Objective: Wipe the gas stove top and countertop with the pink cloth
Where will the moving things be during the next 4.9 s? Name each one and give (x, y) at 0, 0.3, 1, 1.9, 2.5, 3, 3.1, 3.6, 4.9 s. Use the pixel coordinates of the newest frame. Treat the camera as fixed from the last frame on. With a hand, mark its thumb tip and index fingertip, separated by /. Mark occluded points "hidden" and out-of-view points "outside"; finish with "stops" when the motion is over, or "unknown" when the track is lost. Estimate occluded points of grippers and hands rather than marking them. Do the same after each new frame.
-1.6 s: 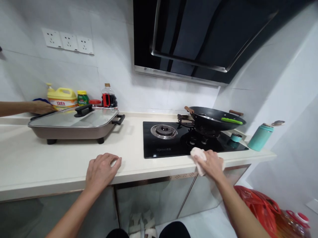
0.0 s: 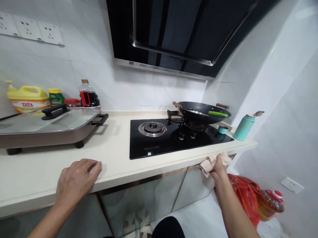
pink cloth: (215, 163) (209, 164) (122, 193) (162, 159) (136, 163) (116, 171) (117, 169) (130, 156) (136, 137)
left hand: (98, 164)/(97, 168) (99, 164)/(98, 168) (102, 166)/(102, 170) (99, 169)/(101, 172) (100, 165)/(101, 165) (115, 165)/(114, 154) (126, 168)/(122, 155) (144, 152)/(145, 149) (143, 135)/(142, 131)
right hand: (217, 154)/(213, 154) (213, 154)/(209, 155) (120, 177)/(120, 177) (172, 146)/(173, 139) (142, 162)/(136, 152) (122, 163)/(117, 158) (140, 155)/(136, 152) (171, 152)/(171, 147) (175, 153)/(176, 150)

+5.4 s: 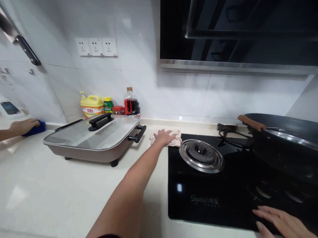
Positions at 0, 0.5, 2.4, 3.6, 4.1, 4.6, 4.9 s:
pink cloth: (168, 138) (158, 143) (149, 151) (29, 197) (80, 228) outside outside
left hand: (175, 135)/(170, 132) (169, 143)/(163, 137) (157, 151)/(151, 142) (43, 191)/(46, 178) (92, 223)/(95, 201) outside outside

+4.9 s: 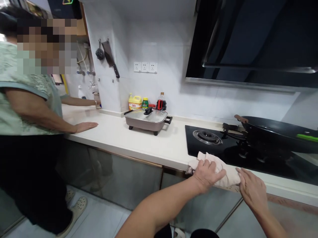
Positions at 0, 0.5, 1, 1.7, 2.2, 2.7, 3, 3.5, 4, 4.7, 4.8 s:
pink cloth: (215, 172) (165, 163) (121, 150) (118, 149) (162, 159) (178, 166) (146, 158) (119, 146) (156, 155) (206, 166) (208, 166)
left hand: (216, 176)/(224, 171) (165, 167)/(171, 161) (118, 157)/(122, 145) (119, 154)/(123, 146) (163, 163)/(167, 156) (176, 169)/(181, 163) (144, 163)/(151, 153) (116, 153)/(121, 143) (153, 161)/(161, 152) (212, 169)/(216, 166) (213, 170)/(216, 167)
right hand: (240, 178)/(236, 169) (239, 179)/(237, 170) (239, 179)/(236, 170) (239, 178)/(237, 171) (239, 177)/(237, 169) (239, 179)/(236, 168) (239, 178)/(237, 170) (238, 177)/(236, 168) (237, 176)/(235, 168) (238, 173)/(236, 165) (229, 176)/(226, 164)

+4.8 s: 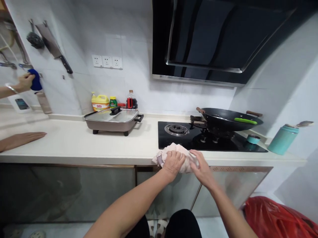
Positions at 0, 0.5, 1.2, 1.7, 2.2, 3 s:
pink cloth: (175, 157) (174, 160) (169, 158) (204, 159) (210, 159) (217, 144)
left hand: (180, 160)/(183, 156) (166, 167)/(168, 153) (142, 147)/(140, 148) stops
right hand: (191, 162)/(189, 152) (174, 170)/(175, 154) (169, 162)/(164, 154) (203, 165)/(199, 154) (210, 165)/(206, 154) (224, 148)/(221, 139)

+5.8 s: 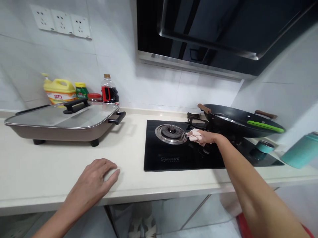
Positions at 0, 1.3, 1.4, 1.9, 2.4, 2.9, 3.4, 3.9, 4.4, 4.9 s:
pink cloth: hidden (215, 181) (225, 192) (257, 165) (218, 162) (153, 174) (199, 180) (198, 176) (165, 166) (186, 161)

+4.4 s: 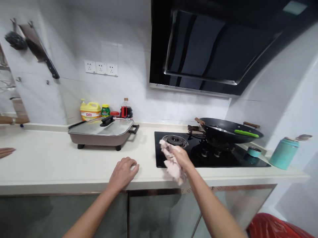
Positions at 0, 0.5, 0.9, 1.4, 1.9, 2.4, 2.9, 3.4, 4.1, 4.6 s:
pink cloth: (172, 163) (188, 162) (178, 156) (162, 168) (217, 169) (237, 168) (175, 176) (179, 158) (144, 164) (143, 174)
left hand: (136, 165)/(136, 168) (137, 166)/(136, 168) (138, 166)/(137, 168) (137, 165)/(135, 167) (137, 165)/(135, 167) (138, 164)/(135, 166) (137, 166)/(136, 167) (136, 166)/(136, 168) (134, 160)/(134, 159) (136, 167)/(138, 163)
right hand: (169, 150)/(168, 152) (193, 148)/(192, 142) (168, 153)/(172, 149) (157, 169)/(158, 163) (215, 166)/(215, 163) (233, 164)/(237, 163) (173, 170)/(177, 170) (176, 153)/(176, 149) (137, 161)/(140, 158) (139, 171)/(140, 165)

